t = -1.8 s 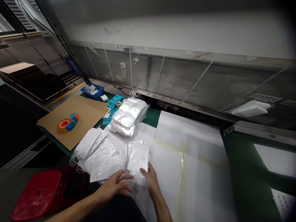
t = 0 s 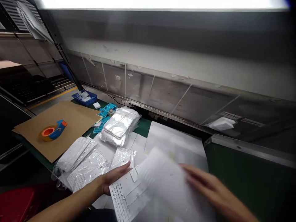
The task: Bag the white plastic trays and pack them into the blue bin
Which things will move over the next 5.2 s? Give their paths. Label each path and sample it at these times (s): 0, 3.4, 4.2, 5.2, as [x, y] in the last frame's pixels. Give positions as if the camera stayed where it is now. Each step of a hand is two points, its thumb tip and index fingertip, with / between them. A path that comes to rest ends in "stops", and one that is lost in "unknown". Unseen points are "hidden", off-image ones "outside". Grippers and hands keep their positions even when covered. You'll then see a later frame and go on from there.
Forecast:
white perforated plastic tray: [129, 194] hidden [133, 171] [159, 170]
clear plastic bag: [121, 159] [121, 159] [115, 171] [131, 179]
left hand: [131, 161]/[141, 176] [116, 126]/[115, 128] [123, 172]/[121, 180] [136, 174]/[138, 167]

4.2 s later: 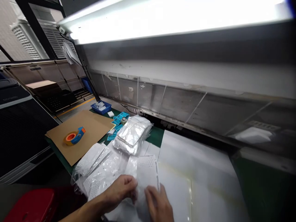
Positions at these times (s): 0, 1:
white perforated plastic tray: [148, 180] [176, 182]
clear plastic bag: [132, 176] [142, 182]
left hand: [138, 179]/[137, 189] [152, 184]/[153, 177]
right hand: [148, 189]/[145, 190] [179, 196]/[177, 190]

